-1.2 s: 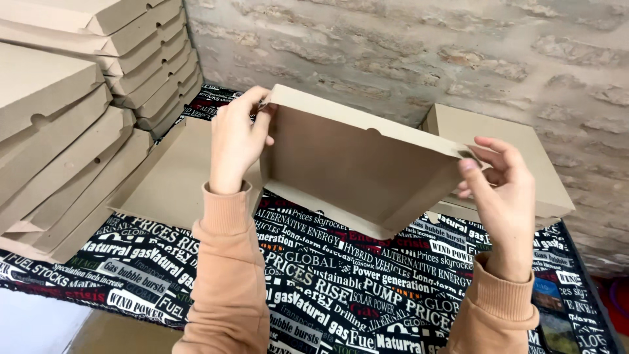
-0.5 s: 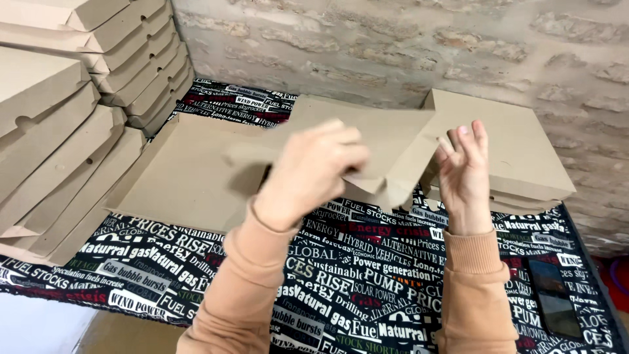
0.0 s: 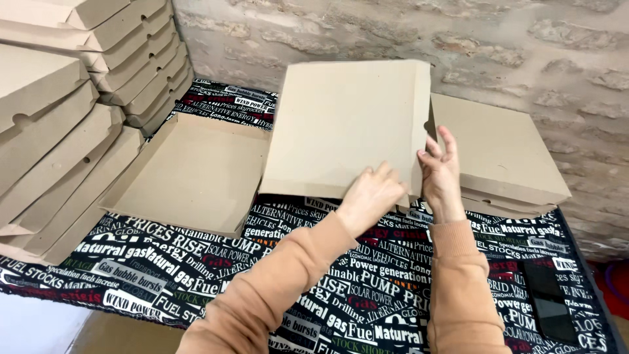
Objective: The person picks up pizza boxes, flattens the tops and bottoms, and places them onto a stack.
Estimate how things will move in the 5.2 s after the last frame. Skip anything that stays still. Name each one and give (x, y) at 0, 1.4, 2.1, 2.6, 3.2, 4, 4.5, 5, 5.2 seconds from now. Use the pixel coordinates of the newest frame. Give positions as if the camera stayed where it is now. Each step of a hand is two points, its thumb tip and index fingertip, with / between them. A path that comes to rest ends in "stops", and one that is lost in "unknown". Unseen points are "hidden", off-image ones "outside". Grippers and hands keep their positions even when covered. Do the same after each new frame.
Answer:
cardboard pizza box top with thumb notch: (346, 128) (345, 153) (346, 124) stops
cardboard pizza box bottom tray: (192, 174) (192, 174) (187, 176) (254, 163) hidden hidden hidden (308, 146) (323, 159)
left hand: (393, 185)/(397, 191) (315, 194)/(309, 176) (262, 174)/(253, 168) (338, 193)/(335, 191) (399, 197)/(391, 202) (390, 173)/(387, 169) (362, 166)/(379, 160) (203, 82)/(199, 73) (228, 83)/(228, 75)
right hand: (419, 152)/(440, 127) (388, 182)/(394, 170) (364, 186)/(378, 170) (372, 158)/(375, 129) (409, 169)/(411, 148) (410, 169)/(412, 167) (401, 186)/(401, 183) (427, 168)/(433, 139) (447, 153)/(449, 139)

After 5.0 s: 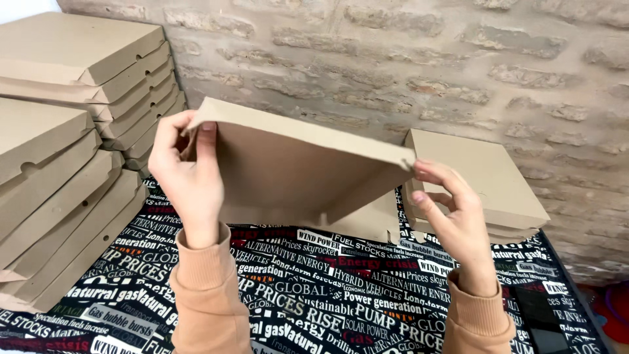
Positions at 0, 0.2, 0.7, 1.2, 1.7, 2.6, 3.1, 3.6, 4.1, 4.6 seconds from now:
cardboard pizza box bottom tray: (300, 169) (312, 178) (278, 207) (277, 204) (283, 199) (311, 158) (327, 189) (333, 187) (330, 189) (321, 185)
closed cardboard pizza box: (477, 177) (477, 177) (477, 177) (477, 177) (477, 177) (477, 177) (477, 177) (477, 177) (477, 177) (455, 173)
left hand: (207, 123)/(204, 115) (228, 123)/(229, 116) (323, 191)/(347, 169) (365, 209)/(367, 198) (302, 188)/(338, 165) (356, 177)/(357, 180) (351, 234)/(362, 223) (341, 232)/(351, 222) (350, 239)/(352, 223) (352, 238)/(358, 224)
right hand: (411, 192)/(414, 166) (427, 178)/(428, 165) (371, 197)/(383, 192) (389, 199)/(397, 202) (412, 199)/(403, 181) (456, 180)/(408, 163) (382, 215)/(397, 196) (389, 219)/(399, 206) (423, 196)/(416, 188) (500, 210)/(533, 219)

